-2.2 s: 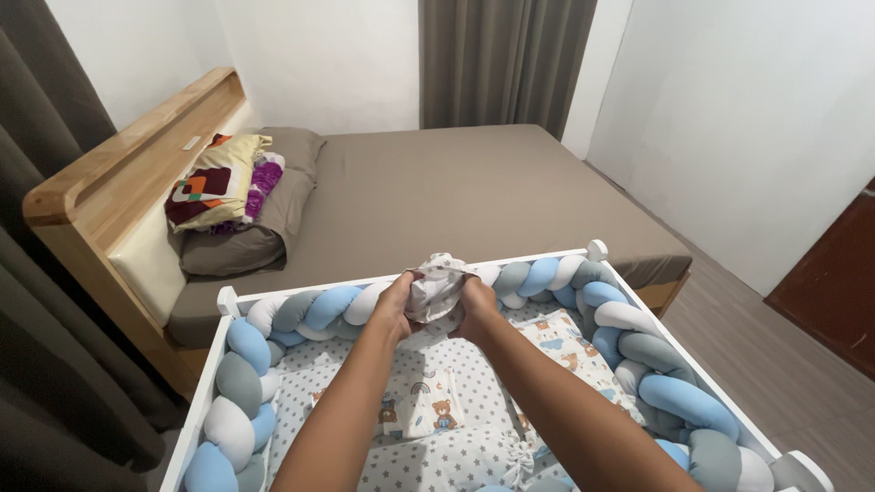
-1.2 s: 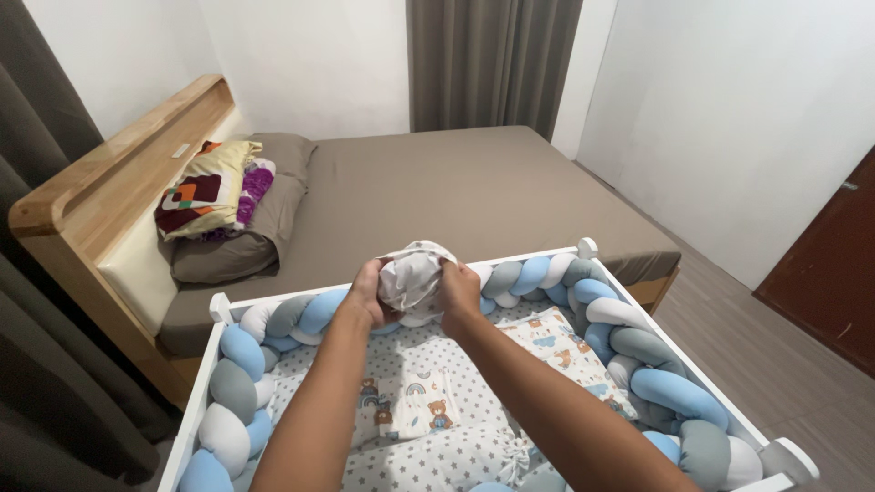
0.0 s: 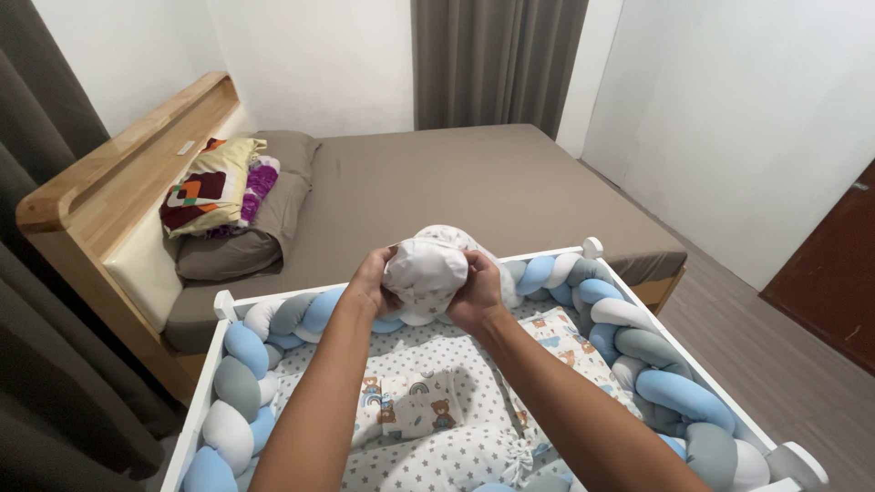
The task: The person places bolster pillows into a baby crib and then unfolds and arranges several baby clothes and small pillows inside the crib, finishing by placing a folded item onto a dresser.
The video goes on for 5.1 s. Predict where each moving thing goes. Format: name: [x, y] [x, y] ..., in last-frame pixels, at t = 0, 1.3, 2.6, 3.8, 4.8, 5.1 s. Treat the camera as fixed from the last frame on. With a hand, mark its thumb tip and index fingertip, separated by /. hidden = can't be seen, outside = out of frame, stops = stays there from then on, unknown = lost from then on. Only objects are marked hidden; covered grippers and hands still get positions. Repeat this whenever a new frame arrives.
white bolster pillow: [427, 271] [421, 259] [408, 270] [420, 277] [445, 271] [443, 269]
star-patterned bolster cover: [431, 290] [419, 275] [408, 270] [417, 277] [404, 282] [413, 296]
left hand: [398, 245]/[416, 253] [416, 235]/[407, 224] [302, 226]/[291, 245] [291, 235]/[279, 244] [276, 287]/[257, 293] [352, 302]/[360, 275]
right hand: [463, 253]/[436, 246] [438, 238]/[439, 251] [511, 287]/[506, 297] [553, 287]/[556, 287] [568, 220]/[568, 228] [516, 204]/[521, 203]

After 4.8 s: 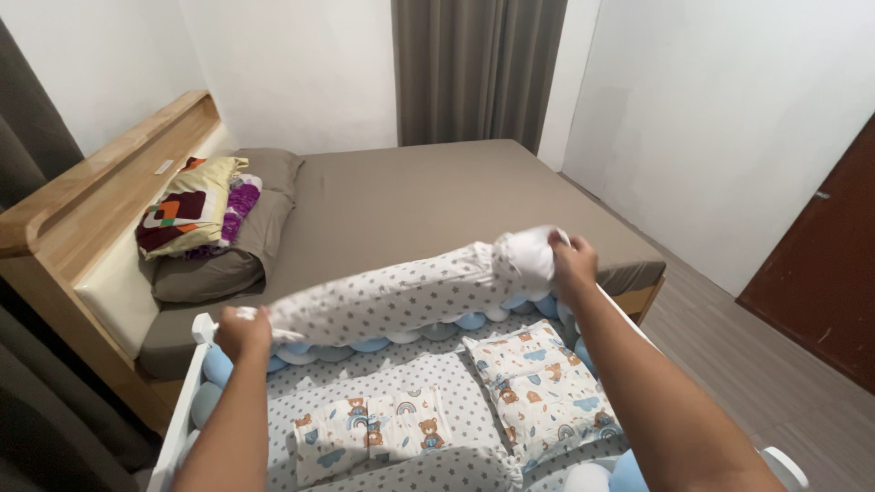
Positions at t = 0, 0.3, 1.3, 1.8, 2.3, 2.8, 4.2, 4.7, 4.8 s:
white bolster pillow: [431, 288] [428, 288] [407, 281] [398, 262] [419, 260] [431, 260] [472, 247] stops
star-patterned bolster cover: [390, 301] [398, 315] [396, 309] [377, 278] [387, 279] [376, 298] [374, 300] [402, 321] [405, 322]
left hand: [258, 309]/[238, 316] [337, 322]/[344, 294] [366, 270]/[363, 284] [307, 310]/[320, 314] [294, 302]/[296, 307] [278, 330]/[274, 347] [296, 283]/[292, 289] [385, 335]/[372, 303] [385, 335]/[375, 308]
right hand: [551, 235]/[552, 242] [500, 220]/[504, 220] [434, 234]/[438, 221] [481, 191]/[471, 193] [524, 188]/[523, 193] [527, 195]/[529, 201] [566, 174]/[567, 181] [549, 179]/[548, 182] [549, 175]/[539, 179]

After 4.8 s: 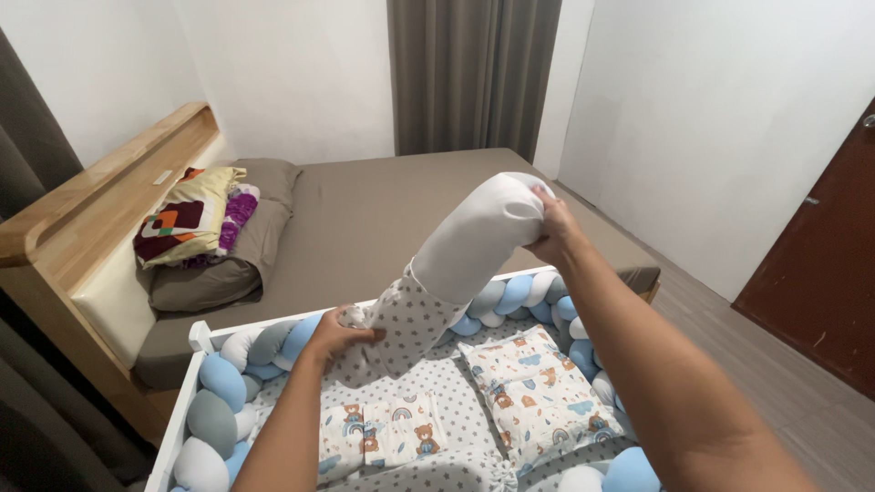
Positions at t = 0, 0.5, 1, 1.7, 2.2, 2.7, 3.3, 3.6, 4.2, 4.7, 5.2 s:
white bolster pillow: [462, 254] [452, 239] [453, 247] [457, 244] [502, 208] [495, 237] [491, 220] [488, 223] [452, 256] [376, 304] [341, 359]
star-patterned bolster cover: [398, 327] [389, 329] [378, 327] [350, 347] [320, 364] [338, 339] [416, 344] [448, 346] [483, 358] stops
left hand: [378, 340]/[369, 314] [358, 343]/[359, 328] [334, 348]/[334, 340] [301, 365]/[296, 362] [283, 357]/[273, 364] [327, 310]/[292, 321] [399, 329]/[396, 321] [434, 332]/[427, 326] [400, 306]/[421, 299] [320, 329]/[320, 331] [286, 375]/[291, 381]
right hand: [536, 181]/[527, 185] [490, 214]/[495, 204] [503, 216]/[519, 208] [516, 211]/[531, 203] [561, 181]/[578, 171] [541, 200]/[565, 193] [536, 195]/[561, 184] [541, 202]/[566, 193] [514, 243]/[533, 236] [454, 288]/[488, 290] [436, 351]/[438, 344]

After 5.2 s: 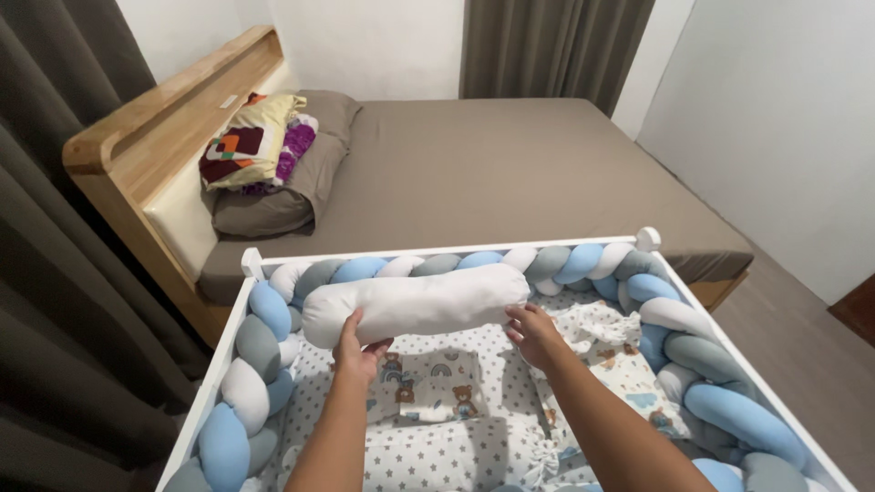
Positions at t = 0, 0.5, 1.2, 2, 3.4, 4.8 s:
white bolster pillow: [416, 303] [414, 322] [441, 343] stops
star-patterned bolster cover: [588, 329] [588, 329] [588, 329] [588, 329] [588, 329] [609, 319]
bear-print bolster cover: [437, 385] [437, 385] [444, 357] [454, 337] [518, 394] [518, 394]
left hand: [359, 310]/[360, 315] [364, 321]/[360, 327] [410, 334]/[410, 342] [419, 284]/[415, 282] [468, 311]/[470, 304] [576, 257]/[579, 261]
right hand: [509, 308]/[510, 302] [500, 344]/[502, 328] [459, 343]/[462, 333] [475, 289]/[468, 288] [593, 356]/[580, 347] [627, 262]/[625, 278]

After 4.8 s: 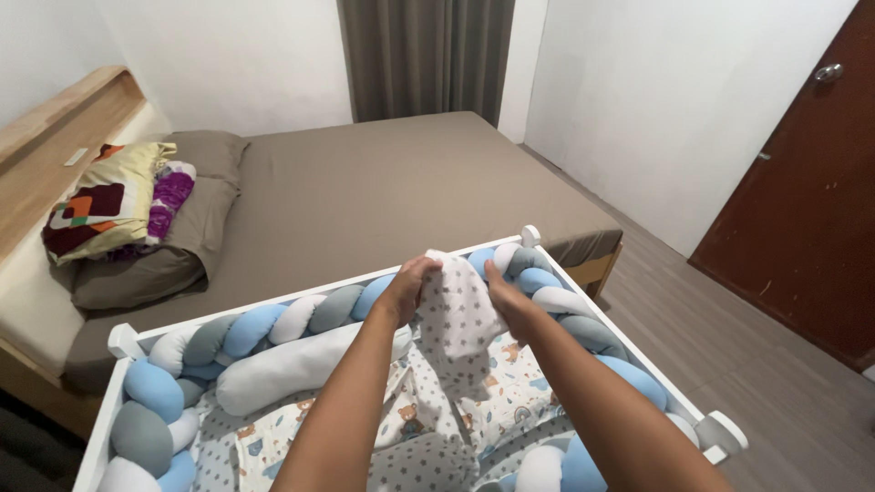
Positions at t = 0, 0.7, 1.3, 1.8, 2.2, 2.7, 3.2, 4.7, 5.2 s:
star-patterned bolster cover: [455, 317] [453, 302] [483, 306] [556, 324] [657, 326] outside outside hidden hidden
left hand: [439, 264]/[444, 267] [413, 238]/[405, 239] [453, 281]/[410, 241] [537, 304]/[530, 261] [589, 300]/[600, 289] [828, 382]/[811, 365] outside unknown
right hand: [484, 261]/[493, 274] [496, 246]/[492, 244] [503, 318]/[541, 249] [578, 322]/[608, 271] [672, 337]/[684, 325] outside outside unknown

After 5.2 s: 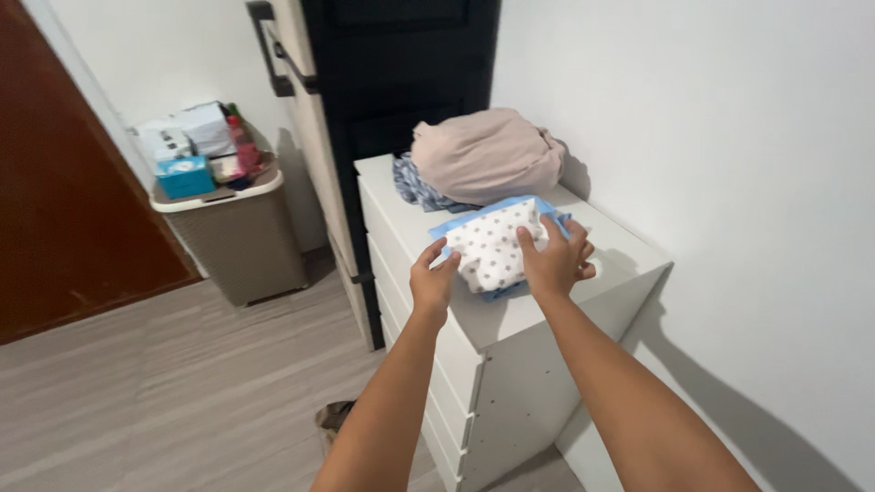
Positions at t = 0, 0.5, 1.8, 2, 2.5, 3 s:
left hand: [459, 255]/[444, 240] [287, 278]/[282, 271] unknown
right hand: [514, 238]/[534, 224] [334, 241]/[340, 235] unknown

